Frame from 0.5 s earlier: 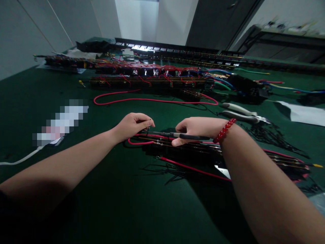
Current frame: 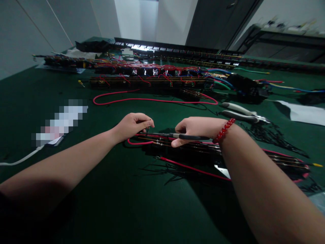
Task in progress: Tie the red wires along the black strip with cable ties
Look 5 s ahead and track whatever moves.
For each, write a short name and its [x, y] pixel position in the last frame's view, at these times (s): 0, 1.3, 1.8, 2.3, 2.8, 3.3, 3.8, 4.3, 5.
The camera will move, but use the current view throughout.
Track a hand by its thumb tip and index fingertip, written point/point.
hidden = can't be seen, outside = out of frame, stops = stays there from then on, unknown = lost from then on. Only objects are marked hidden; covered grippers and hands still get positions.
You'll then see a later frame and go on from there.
grey-handled scissors: [172, 136] [170, 131] [171, 125] [176, 120] [174, 117] [176, 119] stops
black strip with red wire: [216, 153] [216, 153] [216, 153] [216, 153] [216, 153] [216, 153] [214, 154] [208, 157] [204, 156]
left hand: [152, 123]/[154, 126] [148, 115]/[151, 114] [148, 114]/[149, 112] [147, 115]/[149, 115] [147, 117]/[151, 116] [155, 127]/[156, 127] [162, 148]/[163, 135] [150, 135]/[156, 128] [150, 137]/[158, 131]
right hand: [171, 145]/[183, 142] [169, 141]/[181, 141] [169, 131]/[185, 135] [177, 127]/[186, 127] [182, 122]/[184, 120] [178, 153]/[180, 140] [176, 151]/[177, 140] [174, 161]/[171, 156] [170, 174]/[170, 175]

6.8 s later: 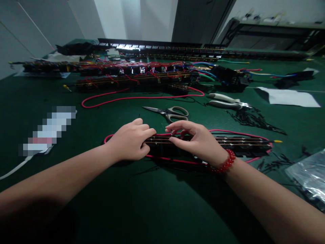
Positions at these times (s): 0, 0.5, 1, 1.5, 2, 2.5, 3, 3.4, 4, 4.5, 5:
left hand: [146, 142]/[152, 137] [146, 143]/[152, 137] [148, 146]/[159, 136] [161, 144]/[161, 136] [158, 144]/[161, 134] [162, 146]/[161, 134] [160, 145]/[161, 131] [162, 141]/[163, 123] [159, 138]/[164, 130] [160, 140]/[165, 132] [159, 141]/[166, 133]
right hand: [170, 138]/[166, 129] [171, 134]/[169, 131] [178, 129]/[177, 128] [177, 131]/[175, 129] [178, 129]/[179, 128] [172, 139]/[173, 137] [168, 142]/[166, 141] [168, 139]/[166, 139] [168, 134]/[167, 135] stops

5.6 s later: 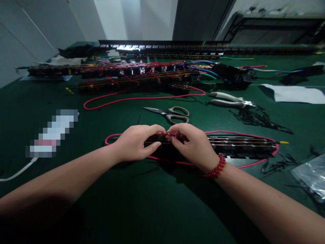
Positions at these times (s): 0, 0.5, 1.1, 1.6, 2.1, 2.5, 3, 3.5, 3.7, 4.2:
left hand: [159, 143]/[165, 134] [159, 144]/[165, 134] [159, 143]/[167, 137] [159, 142]/[166, 137] [159, 141]/[165, 137] [159, 141]/[166, 137] [159, 141]/[163, 135] [160, 138]/[164, 135] [160, 138]/[162, 136] [163, 131]/[163, 133]
right hand: [171, 134]/[168, 134] [170, 134]/[166, 135] [171, 132]/[168, 135] [172, 133]/[170, 136] [172, 132]/[170, 136] [174, 133]/[171, 135] [170, 134]/[168, 136] [169, 136]/[166, 138] [175, 141]/[170, 139] [169, 143]/[167, 135]

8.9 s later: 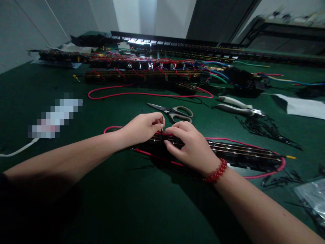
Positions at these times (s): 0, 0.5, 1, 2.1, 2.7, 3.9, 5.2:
left hand: [162, 125]/[163, 128] [163, 126]/[165, 124] [163, 128]/[168, 115] [161, 129]/[168, 117] [162, 128]/[167, 119] [153, 142]/[153, 135] [153, 135]/[155, 131]

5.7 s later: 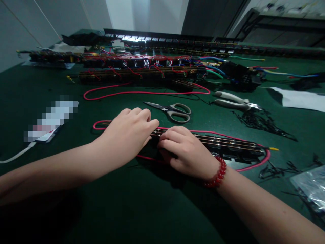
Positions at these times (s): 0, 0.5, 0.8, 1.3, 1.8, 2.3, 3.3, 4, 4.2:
left hand: [149, 133]/[152, 129] [157, 135]/[159, 130] [157, 136]/[159, 130] [156, 137]/[157, 131] [154, 137]/[156, 132] [160, 127]/[160, 130] [163, 138]/[165, 127] [159, 137]/[161, 132] [158, 138]/[161, 132]
right hand: [165, 150]/[159, 150] [159, 160]/[155, 158] [162, 159]/[161, 158] [173, 135]/[171, 136] [177, 125]/[177, 125] [175, 128]/[177, 126] stops

